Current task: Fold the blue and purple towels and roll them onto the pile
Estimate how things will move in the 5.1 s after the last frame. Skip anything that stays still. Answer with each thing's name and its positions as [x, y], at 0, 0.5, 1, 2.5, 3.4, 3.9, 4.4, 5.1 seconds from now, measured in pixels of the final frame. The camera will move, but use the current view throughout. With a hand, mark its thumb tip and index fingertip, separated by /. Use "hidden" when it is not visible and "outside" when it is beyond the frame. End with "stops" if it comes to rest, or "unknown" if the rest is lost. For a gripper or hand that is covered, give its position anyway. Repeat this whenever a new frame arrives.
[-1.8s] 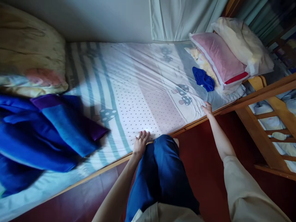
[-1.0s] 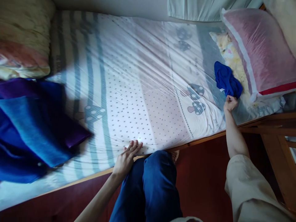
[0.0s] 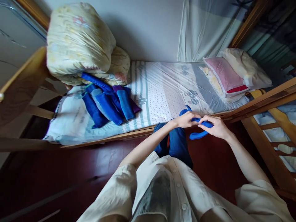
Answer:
blue towel: [197, 123] [194, 144] [165, 137] [181, 121] [175, 96] [173, 103] [172, 107] [166, 107]
left hand: [200, 123]/[200, 122] [160, 129]/[161, 128] [112, 126]/[119, 125] [122, 105]/[125, 108] [135, 104]/[139, 105] [142, 118]/[143, 120] [145, 120]/[147, 120] [159, 115]/[159, 110]
right hand: [199, 123]/[198, 124] [202, 141]/[201, 138] [209, 137]/[209, 138] [237, 112]/[234, 113] [207, 99]/[204, 98] [202, 110]/[201, 111] unknown

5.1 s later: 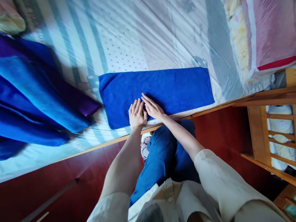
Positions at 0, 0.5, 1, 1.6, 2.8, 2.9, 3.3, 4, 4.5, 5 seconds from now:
left hand: [145, 109]/[143, 99] [146, 110]/[143, 99] [145, 109]/[143, 100] [145, 109]/[144, 99] [130, 110]/[136, 104] [121, 110]/[128, 104] [117, 105]/[122, 99] [104, 70]/[101, 71] [143, 91]/[143, 81] [139, 87]/[134, 75]
right hand: [145, 103]/[137, 95] [179, 96]/[177, 87] [204, 93]/[207, 86] [202, 85]/[206, 80] [150, 105]/[148, 95] stops

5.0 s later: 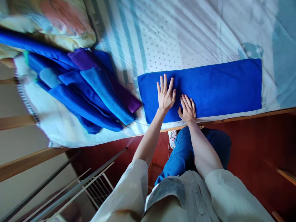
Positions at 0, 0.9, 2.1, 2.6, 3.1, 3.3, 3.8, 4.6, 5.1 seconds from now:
left hand: [172, 88]/[168, 76] [178, 93]/[173, 81] [178, 93]/[174, 81] [179, 93]/[174, 81] [178, 92]/[173, 81] [177, 93]/[172, 81] [161, 108]/[154, 99] [163, 108]/[157, 97] [173, 100]/[173, 91]
right hand: [180, 107]/[178, 97] [179, 97]/[177, 87] [247, 65]/[256, 55] [243, 91]/[249, 81] [245, 91]/[252, 79] [244, 91]/[251, 80] [244, 91]/[251, 80] [207, 115]/[206, 115] [202, 114]/[200, 114]

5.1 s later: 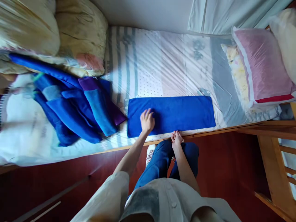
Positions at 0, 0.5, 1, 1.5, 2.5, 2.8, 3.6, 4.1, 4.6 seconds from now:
blue towel: [171, 115] [171, 115] [172, 114] [172, 119] [181, 130] [159, 162] [150, 116] [156, 109] [160, 113]
left hand: [153, 117]/[155, 111] [175, 99]/[177, 97] [177, 96]/[176, 93] [176, 91]/[177, 90] [52, 21]/[36, 7] unknown
right hand: [176, 130]/[175, 130] [175, 129]/[174, 129] [175, 130]/[173, 130] [179, 137]/[179, 140] [289, 140]/[283, 124] [257, 175]/[257, 151] [187, 99]/[193, 92] [179, 122]/[179, 122] unknown

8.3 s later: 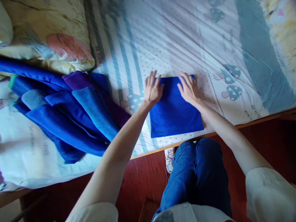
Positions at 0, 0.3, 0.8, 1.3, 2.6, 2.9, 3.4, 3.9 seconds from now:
blue towel: [176, 107] [176, 107] [176, 107] [176, 107] [172, 114] stops
left hand: [162, 85]/[159, 74] [165, 92]/[159, 79] [175, 114]/[173, 102] [162, 138]/[162, 126] [152, 132]/[155, 132] [152, 131]/[150, 139] [152, 133]/[151, 136] [151, 132]/[150, 132]
right hand: [181, 83]/[181, 76] [181, 91]/[183, 76] [181, 115]/[178, 103] [198, 126]/[195, 117] [197, 125]/[198, 124] [197, 122]/[205, 126] [195, 120]/[204, 125] [197, 121]/[199, 122]

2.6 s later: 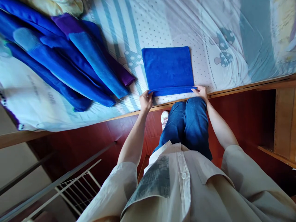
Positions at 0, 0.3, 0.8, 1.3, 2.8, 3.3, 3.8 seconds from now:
blue towel: [168, 71] [168, 72] [168, 73] [168, 72] [171, 78] [171, 80] [171, 81]
left hand: [150, 92]/[152, 93] [150, 90]/[149, 97] [150, 92]/[150, 95] [150, 92]/[149, 92] [153, 92]/[151, 97] stops
right hand: [190, 88]/[191, 89] [190, 85]/[197, 91] [189, 84]/[196, 90] [190, 85]/[192, 87] stops

